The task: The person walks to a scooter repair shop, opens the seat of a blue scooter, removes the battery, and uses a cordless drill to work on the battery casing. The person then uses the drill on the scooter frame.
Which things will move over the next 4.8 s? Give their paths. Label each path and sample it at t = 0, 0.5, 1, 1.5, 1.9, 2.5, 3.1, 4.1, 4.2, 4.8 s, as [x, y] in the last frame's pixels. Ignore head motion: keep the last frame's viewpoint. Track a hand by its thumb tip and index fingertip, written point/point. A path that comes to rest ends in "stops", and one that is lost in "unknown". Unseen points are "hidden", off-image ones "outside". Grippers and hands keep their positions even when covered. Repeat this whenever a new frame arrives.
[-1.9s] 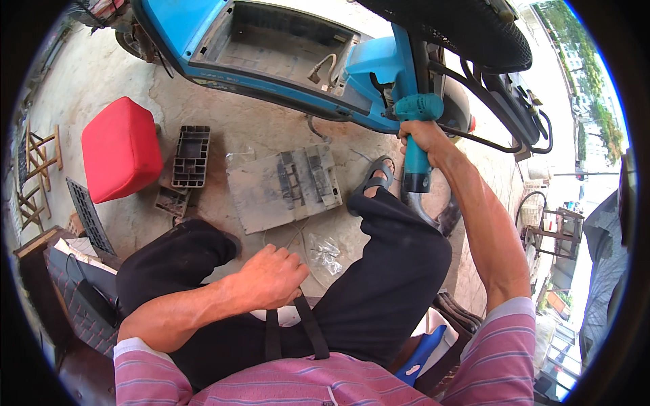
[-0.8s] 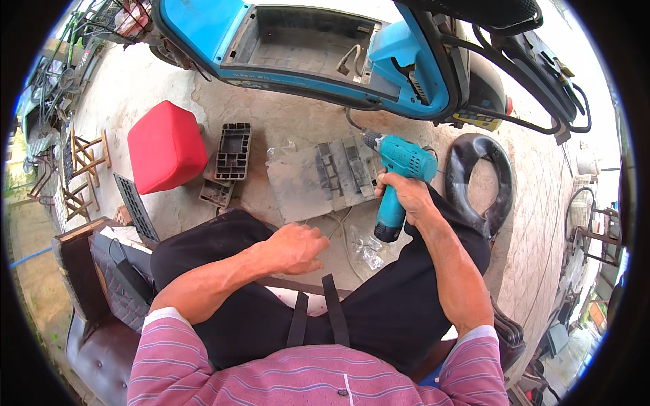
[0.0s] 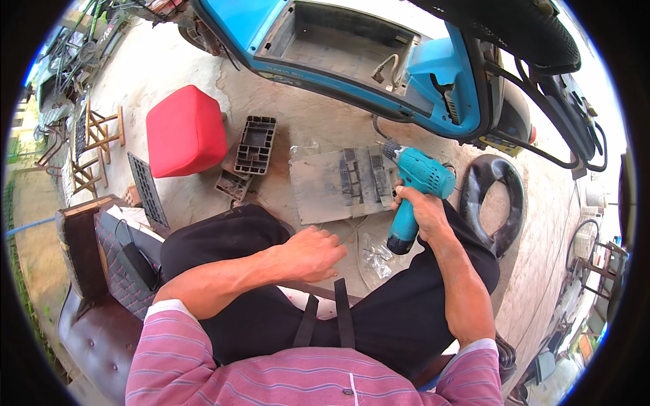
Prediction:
teal cordless drill: [416, 186] [421, 189] [423, 192] [397, 189] [333, 184] [316, 174] [311, 172] stops
left hand: [331, 272]/[333, 254] [302, 198]/[299, 198] [301, 221]/[300, 223] [322, 234]/[312, 233] [337, 282]/[335, 275] [327, 265]/[333, 259] [326, 261]/[333, 251] [319, 247]/[326, 239] stops
right hand: [399, 188]/[398, 183] [405, 192]/[403, 188] [405, 195]/[403, 190] [378, 197]/[377, 193] [323, 192]/[324, 194] [306, 182]/[310, 183] stops

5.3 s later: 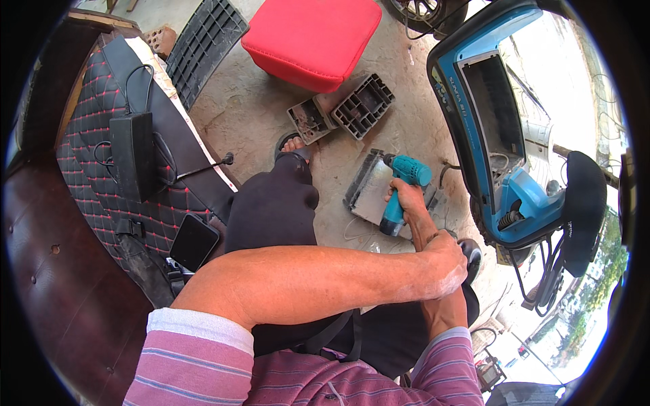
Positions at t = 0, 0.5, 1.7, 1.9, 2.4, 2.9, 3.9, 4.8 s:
teal cordless drill: [404, 182] [405, 183] [396, 223] [382, 237] [374, 238] stops
left hand: [435, 283]/[437, 275] [431, 281]/[435, 275] [380, 320]/[377, 315] [393, 310]/[390, 304] [388, 302]/[388, 301] [388, 301]/[388, 300] [401, 301]/[401, 297] [406, 305]/[405, 300]
right hand: [391, 182]/[391, 184] [391, 183]/[391, 185] [383, 225]/[382, 222] [369, 242]/[368, 239] [359, 244]/[360, 241] [356, 245]/[358, 240] [357, 245]/[358, 244] [358, 245]/[359, 246]

